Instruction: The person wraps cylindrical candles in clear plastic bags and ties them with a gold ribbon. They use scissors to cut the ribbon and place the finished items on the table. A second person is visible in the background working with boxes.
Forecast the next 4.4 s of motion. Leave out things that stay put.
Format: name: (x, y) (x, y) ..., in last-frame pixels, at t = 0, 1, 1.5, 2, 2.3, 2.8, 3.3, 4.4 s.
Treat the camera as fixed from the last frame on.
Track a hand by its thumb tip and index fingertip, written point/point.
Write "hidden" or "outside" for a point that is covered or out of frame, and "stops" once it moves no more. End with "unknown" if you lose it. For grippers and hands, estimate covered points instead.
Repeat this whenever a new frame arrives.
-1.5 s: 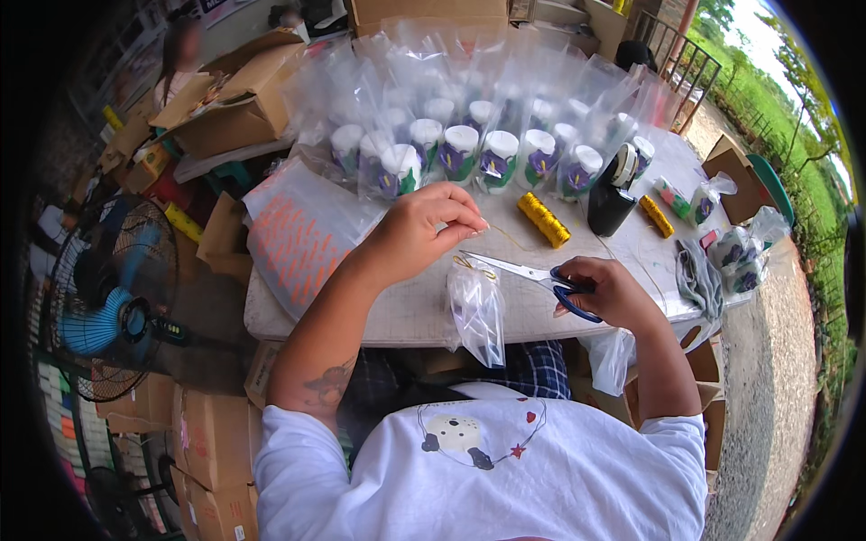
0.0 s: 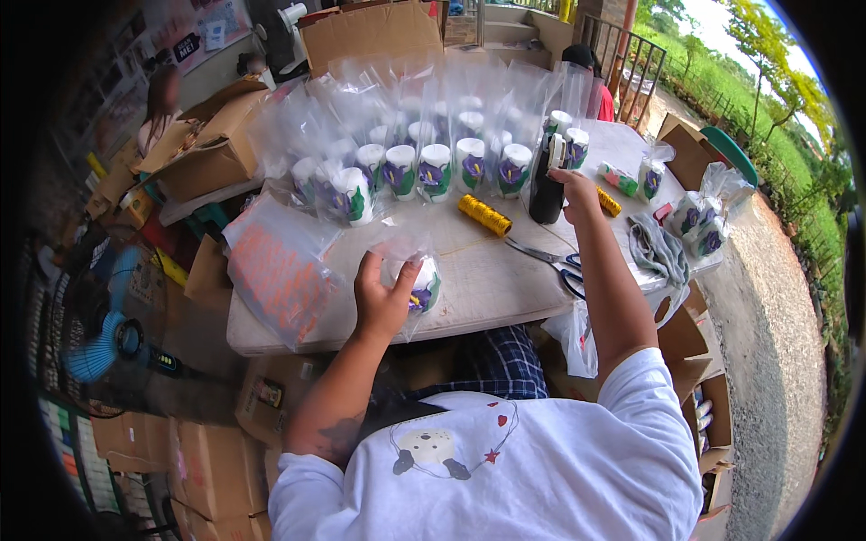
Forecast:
bagged white candle with purple flower: (414, 281) (399, 276) (361, 279) (366, 279) (366, 273) (382, 259) (411, 275) (376, 253)
left hand: (411, 256)/(400, 246) (396, 275)/(390, 248) (346, 297)/(344, 238) (348, 308)/(346, 236) (344, 296)/(351, 230) (379, 265)/(365, 233) (397, 323)/(378, 235) (369, 265)/(372, 235)
right hand: (551, 163)/(550, 166) (493, 252)/(485, 241) (462, 275)/(460, 242) (437, 290)/(440, 297) (431, 284)/(414, 292) (448, 273)/(413, 246) (440, 258)/(399, 289) (553, 194)/(554, 196)

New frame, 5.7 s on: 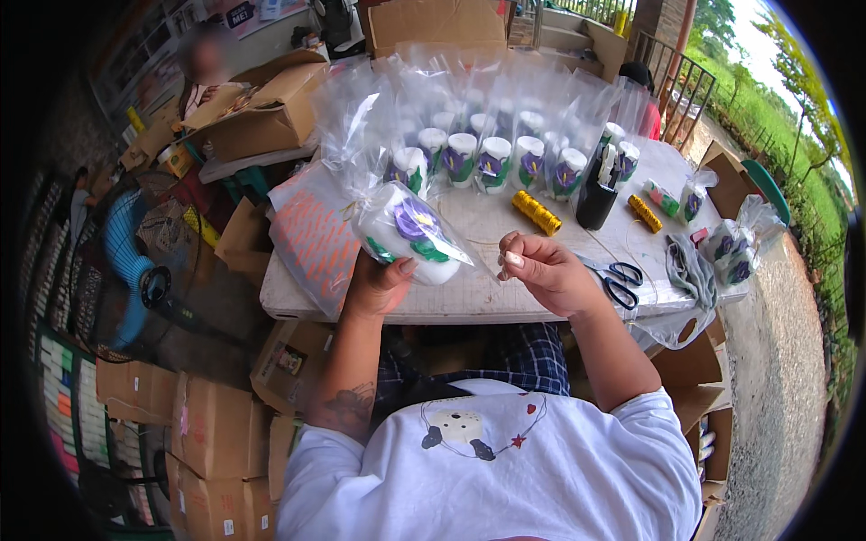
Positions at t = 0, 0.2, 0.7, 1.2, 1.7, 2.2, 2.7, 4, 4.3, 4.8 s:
bagged white candle with purple flower: (411, 237) (411, 235) (418, 233) (433, 238) (563, 267) (679, 145) (683, 172) (673, 176) stops
large spool of gold ribbon: (537, 212) (537, 212) (537, 212) (537, 212) (537, 212) (537, 212) (537, 212) (498, 219) (507, 214) (527, 204)
left hand: (410, 264)/(405, 209) (411, 259)/(405, 207) (410, 254)/(421, 209) (433, 260)/(441, 221) (564, 308)/(554, 224) (518, 304)/(515, 262) (524, 298)/(522, 273) (473, 267)/(466, 237) (479, 269)/(479, 250) (442, 254)/(426, 220)
right hand: (514, 258)/(510, 269) (485, 273)/(488, 277) (469, 275)/(471, 276) (457, 277)/(475, 254) (569, 277)/(589, 232) (662, 141)/(684, 139) (669, 159)/(702, 164) (512, 235)/(514, 209) (516, 225)/(524, 208) (520, 236)/(527, 207)

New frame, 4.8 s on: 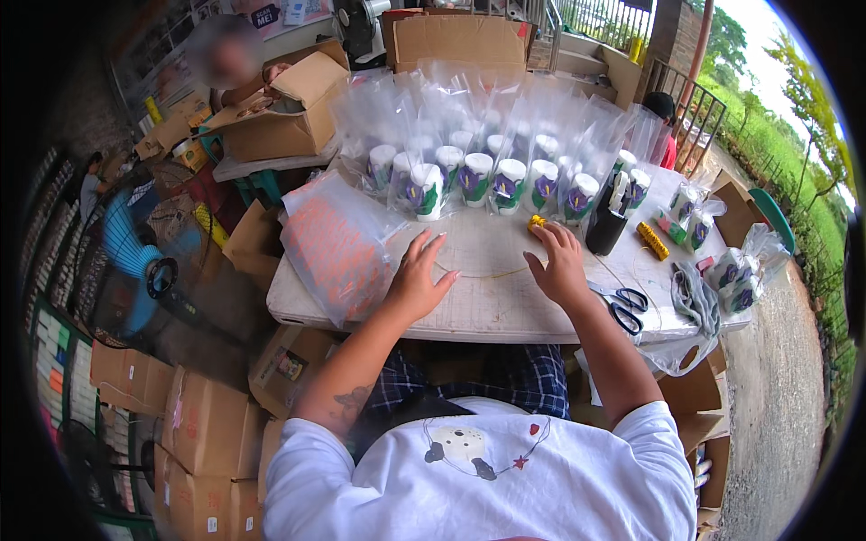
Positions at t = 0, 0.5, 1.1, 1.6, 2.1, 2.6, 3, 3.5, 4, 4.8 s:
bagged white candle with purple flower: (425, 191) (425, 191) (428, 205) (445, 263) (452, 261) (455, 262) (455, 261) (462, 263) stops
left hand: (453, 271)/(440, 236) (433, 136)/(408, 104) (446, 147)/(440, 147) (472, 236)/(403, 154) (465, 279)/(451, 220) (420, 275)/(380, 233) (463, 295)/(448, 227) (448, 298)/(408, 255) (447, 321)/(456, 316) (407, 285)/(411, 284)
right hand: (531, 258)/(539, 230) (473, 294)/(470, 259) (557, 278)/(561, 272) (474, 269)/(480, 190) (484, 254)/(485, 237) (520, 282)/(529, 269) (525, 273)/(530, 270) (525, 312)/(531, 302) (480, 336)/(481, 327) (511, 298)/(498, 302)

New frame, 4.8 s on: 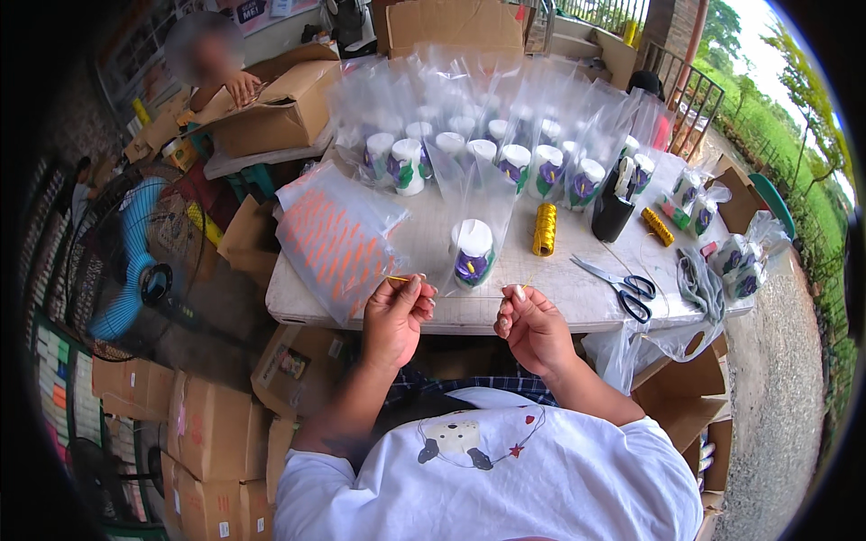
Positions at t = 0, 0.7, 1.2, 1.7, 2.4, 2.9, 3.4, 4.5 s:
large spool of gold ribbon: (544, 229) (544, 229) (544, 229) (544, 231) (544, 232) (544, 203) stops
left hand: (413, 279)/(416, 278) (446, 220)/(450, 217) (465, 204)/(469, 202) (479, 209)/(483, 195) (472, 215)/(469, 214) (467, 204)/(465, 206) (470, 204)/(466, 203) (461, 207)/(459, 210)
right hand: (522, 288)/(509, 293) (494, 199)/(487, 197) (484, 195)/(473, 191) (475, 193)/(463, 186) (570, 253)/(554, 223) (493, 299)/(487, 285) (487, 219)/(474, 194) (488, 197)/(486, 201)

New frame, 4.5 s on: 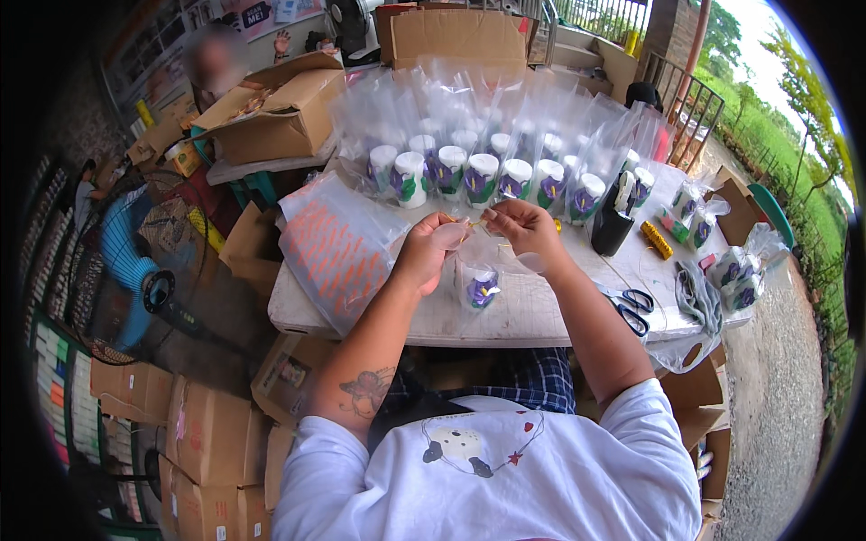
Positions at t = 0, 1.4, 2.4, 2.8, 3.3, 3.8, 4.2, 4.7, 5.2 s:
left hand: (463, 224)/(461, 227) (441, 218)/(438, 216) (454, 223)/(460, 224) (461, 226)/(465, 227) (464, 248)/(464, 241) (463, 246)/(470, 232) (465, 248)/(465, 246) stops
right hand: (489, 214)/(487, 218) (501, 224)/(492, 224) (493, 220)/(490, 223) (496, 231)/(491, 234) (490, 243)/(489, 240) (483, 245)/(497, 230) (485, 251)/(492, 239) (487, 253)/(483, 244) (482, 256)/(477, 244)

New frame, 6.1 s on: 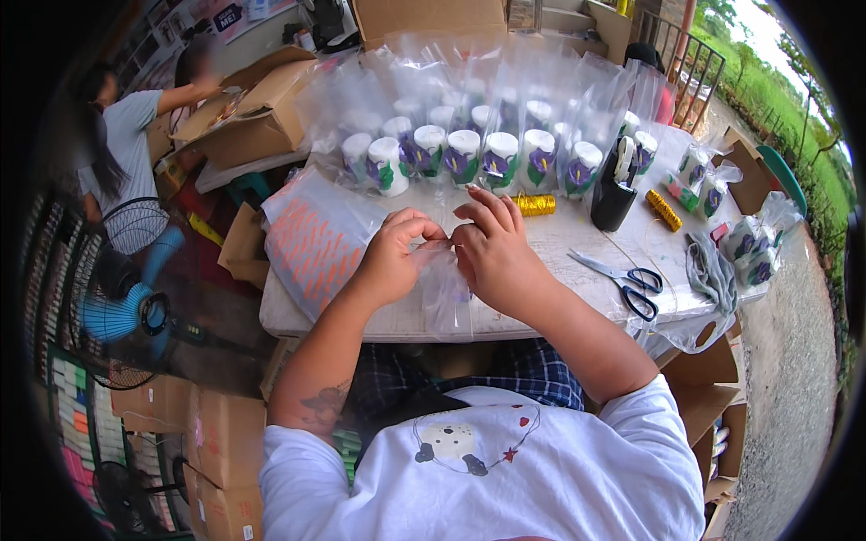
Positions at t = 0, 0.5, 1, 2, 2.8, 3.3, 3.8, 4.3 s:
dark-handled scissors: (618, 276) (618, 276) (618, 276) (618, 276) (618, 276) (588, 262) (628, 282) (591, 264)
left hand: (437, 249)/(439, 241) (439, 251)/(443, 242) (443, 249)/(446, 248) (444, 245)/(448, 248) (434, 249)/(431, 247) (425, 257)/(434, 246) (421, 241)/(422, 236) (437, 210)/(443, 201)
right hand: (463, 253)/(461, 238) (466, 254)/(461, 244) (473, 258)/(464, 246) (469, 257)/(459, 244) (480, 256)/(475, 250) (585, 265)/(584, 249) (642, 301)/(645, 276) (605, 291)/(597, 260)

